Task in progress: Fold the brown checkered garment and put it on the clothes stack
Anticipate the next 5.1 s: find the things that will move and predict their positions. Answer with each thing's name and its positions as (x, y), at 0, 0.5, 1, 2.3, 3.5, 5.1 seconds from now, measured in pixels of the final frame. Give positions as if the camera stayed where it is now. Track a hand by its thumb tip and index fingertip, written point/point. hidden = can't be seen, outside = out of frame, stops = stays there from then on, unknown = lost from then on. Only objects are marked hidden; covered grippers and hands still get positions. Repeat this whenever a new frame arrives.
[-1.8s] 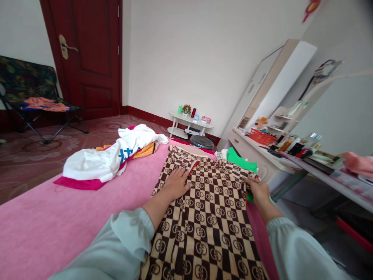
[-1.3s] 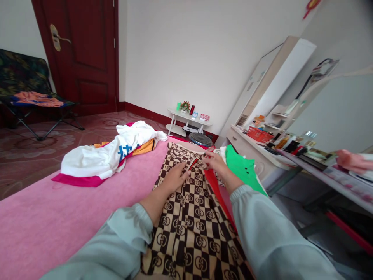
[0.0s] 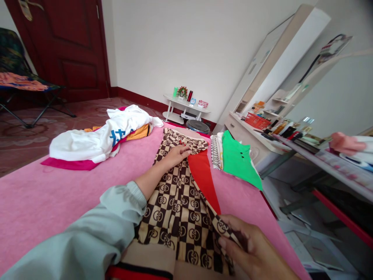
brown checkered and red garment: (184, 206) (180, 197) (180, 182) (180, 182) (180, 180) (180, 179)
left hand: (191, 152)/(191, 148) (183, 151)/(185, 150) (181, 153)/(187, 150) (179, 154)/(182, 149) (177, 155)/(181, 150) (180, 146)/(178, 137)
right hand: (217, 239)/(206, 225) (195, 175)/(193, 174) (189, 143)/(188, 137) (197, 142)/(197, 140) (191, 141)/(193, 142) (195, 137)/(192, 139)

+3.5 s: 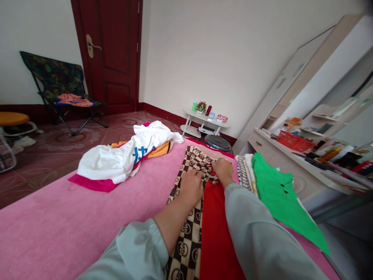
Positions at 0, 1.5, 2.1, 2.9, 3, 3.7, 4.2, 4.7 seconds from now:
brown checkered and red garment: (202, 214) (204, 216) (204, 215) (202, 216) (201, 216) (200, 249) (206, 279) outside
left hand: (200, 182)/(205, 176) (206, 172)/(203, 160) (213, 183)/(209, 178) (202, 179)/(203, 178) (201, 179)/(203, 178) (200, 181)/(201, 181) (186, 274)/(193, 266) outside
right hand: (215, 163)/(216, 164) (222, 160)/(217, 162) (233, 162)/(230, 159) (202, 167)/(202, 161) (201, 168)/(202, 161) (251, 273)/(239, 259) outside unknown

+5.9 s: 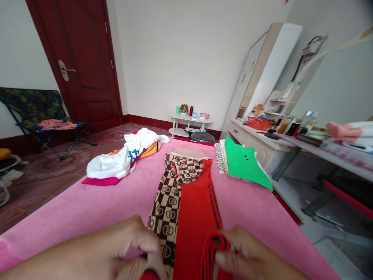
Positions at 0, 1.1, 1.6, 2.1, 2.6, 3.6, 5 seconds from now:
brown checkered and red garment: (182, 206) (188, 181) (189, 180) (190, 175) (188, 178) stops
left hand: outside (175, 158)/(179, 154) (178, 159)/(179, 152) (177, 173)/(179, 168) (159, 189)/(153, 188) (158, 190)/(154, 190) (165, 164)/(164, 166)
right hand: (213, 261)/(205, 278) (207, 164)/(203, 158) (205, 163)/(203, 159) (213, 169)/(212, 167) (211, 182)/(214, 193) (214, 189)/(219, 190) (197, 190)/(201, 178)

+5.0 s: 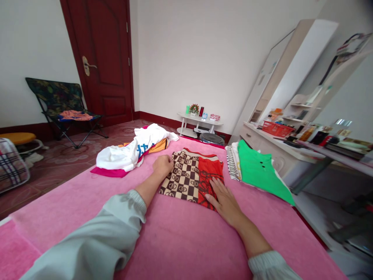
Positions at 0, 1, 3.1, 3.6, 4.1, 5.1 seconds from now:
brown checkered and red garment: (195, 177) (196, 177) (175, 161) (200, 179) (205, 190) (208, 193)
left hand: (173, 162)/(172, 163) (184, 158)/(180, 150) (171, 162)/(171, 166) (230, 207)/(232, 198) (177, 175)/(173, 179) (191, 182)/(195, 166)

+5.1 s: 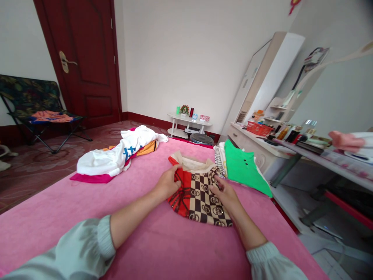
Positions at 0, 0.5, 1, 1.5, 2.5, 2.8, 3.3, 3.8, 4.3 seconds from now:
brown checkered and red garment: (195, 192) (201, 192) (197, 190) (197, 192) (245, 165) (258, 158) (246, 165) (247, 164) (240, 158)
left hand: (179, 182)/(183, 166) (203, 191)/(206, 175) (184, 175)/(188, 173) (205, 171)/(208, 167) (183, 168)/(187, 166) stops
right hand: (209, 185)/(212, 175) (203, 181)/(205, 173) (202, 192)/(199, 174) (203, 192)/(199, 176) unknown

